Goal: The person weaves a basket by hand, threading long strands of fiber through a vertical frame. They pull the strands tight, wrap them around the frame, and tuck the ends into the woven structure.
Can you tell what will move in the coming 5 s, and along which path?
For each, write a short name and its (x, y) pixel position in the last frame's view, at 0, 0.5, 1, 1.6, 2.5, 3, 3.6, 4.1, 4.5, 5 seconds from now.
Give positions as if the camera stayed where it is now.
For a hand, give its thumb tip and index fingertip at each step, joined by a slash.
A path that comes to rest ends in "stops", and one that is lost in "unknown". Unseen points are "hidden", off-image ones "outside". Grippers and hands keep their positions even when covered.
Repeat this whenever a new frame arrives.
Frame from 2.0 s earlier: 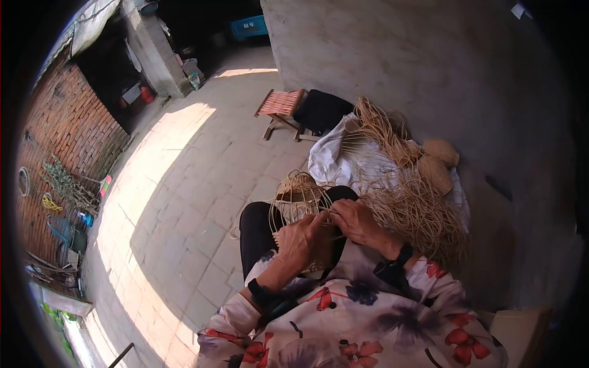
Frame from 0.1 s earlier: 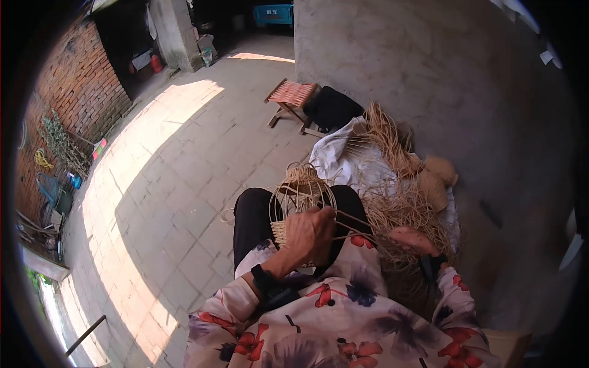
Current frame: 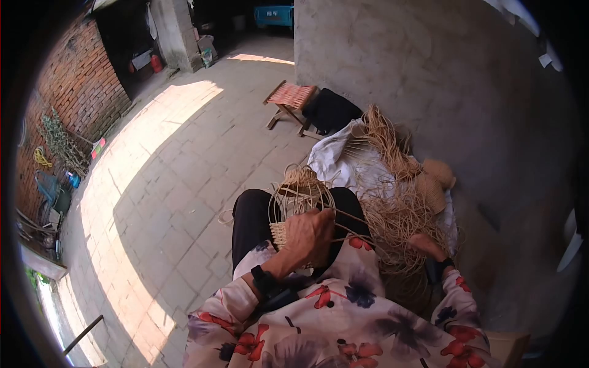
partly woven straw basket: (300, 214) (301, 214) (302, 212) (309, 225) (312, 200) (310, 223) (309, 226) (306, 229) (308, 225) (309, 224)
long fiber weaving strand: (359, 221) (353, 221) (346, 218) (350, 225) (351, 224) (337, 219) (328, 184) (315, 170) (337, 205) (343, 199)
left hand: (333, 223)/(328, 220) (333, 225)/(330, 220) (332, 223)/(331, 216) (316, 211)/(320, 203) (287, 183)/(279, 179) (297, 217)/(295, 218) (300, 222)/(295, 219) (294, 223)/(293, 217) (291, 210)/(293, 204) (305, 221)/(302, 219)
right hand: (407, 243)/(408, 246) (369, 227)/(367, 236) (350, 210)/(353, 202) (365, 219)/(364, 214) (390, 226)/(390, 224) (339, 221)/(342, 231) (326, 184)/(321, 188) (302, 204)/(301, 195) (344, 212)/(338, 213) (350, 195)/(344, 199)

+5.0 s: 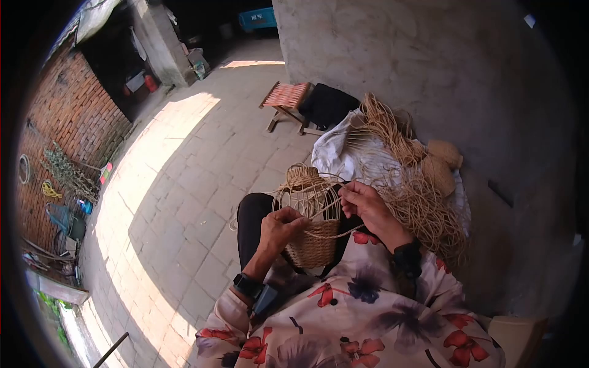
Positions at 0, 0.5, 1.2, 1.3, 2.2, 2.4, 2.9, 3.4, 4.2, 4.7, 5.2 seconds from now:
partly woven straw basket: (309, 224) (309, 231) (306, 217) (306, 216) (310, 225) (307, 217) (301, 212) (300, 215) (299, 214) (299, 215) (308, 224)
long fiber weaving strand: (339, 195) (307, 199) (350, 198) (345, 193) (336, 208) (335, 209) (341, 219) (348, 221) (332, 205) (349, 195) (359, 221)
left hand: (305, 221)/(301, 219) (306, 227)/(298, 225) (318, 225)/(324, 213) (319, 222)/(325, 212) (299, 218)/(300, 213) (315, 225)/(317, 213) (329, 226)/(331, 217) (327, 225)/(327, 220) (329, 225)/(328, 221) (331, 225)/(327, 221) (308, 212)/(309, 206)
right hand: (345, 190)/(340, 195) (311, 209)/(310, 202) (356, 202)/(357, 204) (351, 196)/(352, 197) (350, 211)/(350, 203) (345, 213)/(343, 209) (341, 196)/(348, 195) (352, 199)/(358, 196) (335, 204)/(338, 198) (362, 197)/(365, 183) (411, 207)/(413, 205)

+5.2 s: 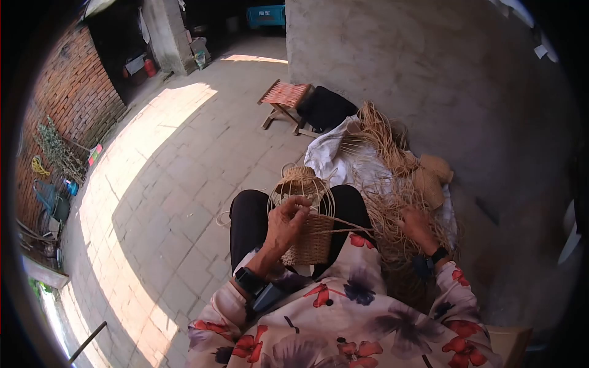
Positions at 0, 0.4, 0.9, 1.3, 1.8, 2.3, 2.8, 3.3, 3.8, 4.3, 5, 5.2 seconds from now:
partly woven straw basket: (306, 224) (306, 224) (308, 226) (306, 227) (310, 225) (306, 227) (311, 222) (312, 223) (310, 225) (302, 215) (298, 212) (297, 211)
long fiber weaving strand: (352, 224) (327, 218) (338, 176) (328, 191) (344, 192) (311, 195) (343, 209) (325, 191) (331, 210) (334, 209) (339, 209) (330, 209)
left hand: (307, 211)/(308, 205) (300, 215)/(298, 214) (304, 217)/(296, 219) (297, 220)/(291, 221) (311, 215)/(314, 208) (293, 212)/(295, 208) (308, 217)/(309, 208) (308, 214)/(309, 208) (302, 222)/(303, 218) (328, 226)/(331, 218) (328, 224)/(327, 220) (328, 223)/(325, 220)
right hand: (403, 214)/(405, 213) (336, 221)/(323, 222) (317, 188)/(311, 186) (311, 204)/(309, 197) (349, 197)/(348, 199) (314, 196)/(317, 192) (352, 215)/(355, 212) (327, 196)/(330, 192) (335, 215)/(338, 207) (336, 209)/(340, 208) (344, 211)/(350, 212) (331, 208)/(339, 209)

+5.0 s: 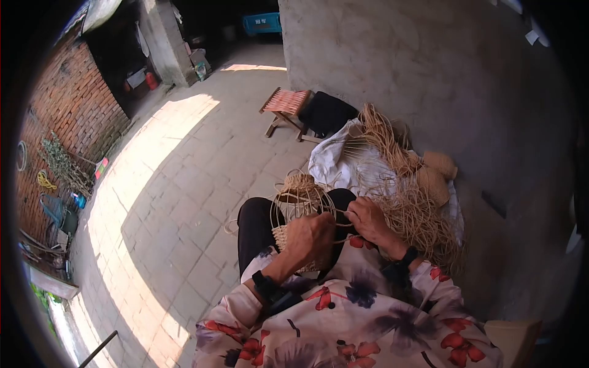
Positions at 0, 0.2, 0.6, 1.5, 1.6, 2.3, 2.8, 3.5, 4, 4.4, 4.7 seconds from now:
partly woven straw basket: (301, 217) (300, 216) (299, 217) (301, 218) (300, 218) (303, 218) (311, 226) (313, 230) (312, 232) (315, 226) (318, 228)
long fiber weaving strand: (341, 213) (333, 212) (339, 211) (331, 213) (327, 220) (342, 227) (350, 231) (334, 200) (308, 205) (345, 201) (330, 191)
left hand: (331, 227)/(329, 224) (330, 227)/(328, 224) (331, 227)/(329, 222) (320, 223)/(319, 220) (318, 223)/(317, 220) (319, 222)/(318, 219) (296, 213)/(298, 213) (305, 219)/(307, 215) (303, 217)/(303, 211) (316, 217)/(321, 210) (315, 214)/(318, 209)
right hand: (346, 214)/(352, 215) (333, 211)/(341, 212) (347, 212)/(353, 210) (339, 210)/(342, 208) (338, 224)/(339, 222) (358, 229)/(362, 230) (374, 214)/(374, 212) (347, 196)/(337, 199) (311, 203)/(312, 202) (351, 208)/(352, 208) (335, 194)/(336, 196)

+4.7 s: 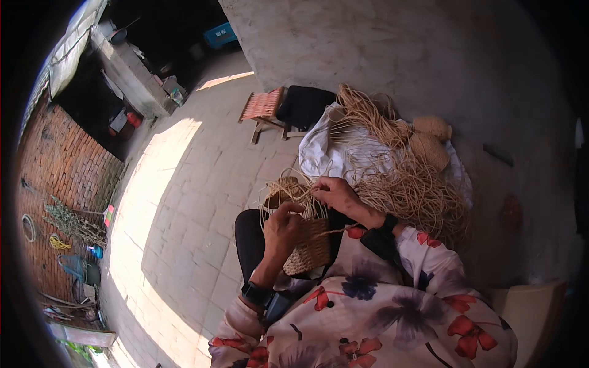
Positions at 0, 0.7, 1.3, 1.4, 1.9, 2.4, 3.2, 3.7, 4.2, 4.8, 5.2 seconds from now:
partly woven straw basket: (303, 230) (300, 229) (296, 227) (299, 227) (294, 211) (297, 232) stops
long fiber weaving strand: (309, 190) (315, 198) (327, 174) (323, 239) (361, 211) (343, 217) (352, 177) (351, 205) (324, 206) (329, 214) (314, 199)
left hand: (296, 217)/(299, 211) (306, 222)/(305, 214) (299, 221)/(301, 212) (292, 217)/(293, 209) (266, 207)/(265, 204) (281, 225)/(282, 222) (278, 226)/(282, 225) (275, 227)/(279, 225) (273, 231)/(274, 229) (281, 232)/(280, 231) (285, 229)/(282, 232)
right hand: (314, 191)/(316, 192) (318, 204)/(319, 196) (329, 201)/(333, 197) (335, 229)/(339, 224) (394, 200)/(396, 198) (288, 218)/(298, 213) (412, 157)/(415, 168) (401, 183)/(404, 196) (324, 201)/(315, 195) (323, 235)/(317, 239) (304, 209)/(298, 209)

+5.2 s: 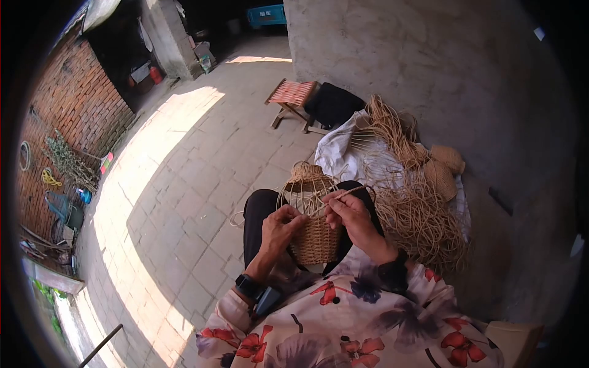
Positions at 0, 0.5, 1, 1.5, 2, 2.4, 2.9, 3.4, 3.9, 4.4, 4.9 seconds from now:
long fiber weaving strand: (342, 194) (339, 161) (340, 187) (317, 198) (337, 208) (374, 196) (364, 214) (339, 232) (341, 192) (339, 190) (341, 205)
left hand: (304, 217)/(299, 219) (306, 217)/(297, 218) (318, 211)/(319, 204) (305, 216)/(300, 215) (303, 221)/(304, 218) (314, 217)/(317, 209) (320, 218)/(326, 207) (316, 221)/(318, 208) (309, 223)/(311, 213) (302, 221)/(309, 214) (300, 222)/(307, 213)
right hand: (331, 201)/(324, 201) (320, 203)/(318, 195) (348, 192)/(349, 192) (318, 198)/(320, 192) (350, 212)/(347, 205) (406, 204)/(404, 206) (387, 203)/(390, 199) (345, 232)/(345, 237) (346, 192)/(338, 196) (313, 194)/(312, 189) (351, 212)/(347, 209)

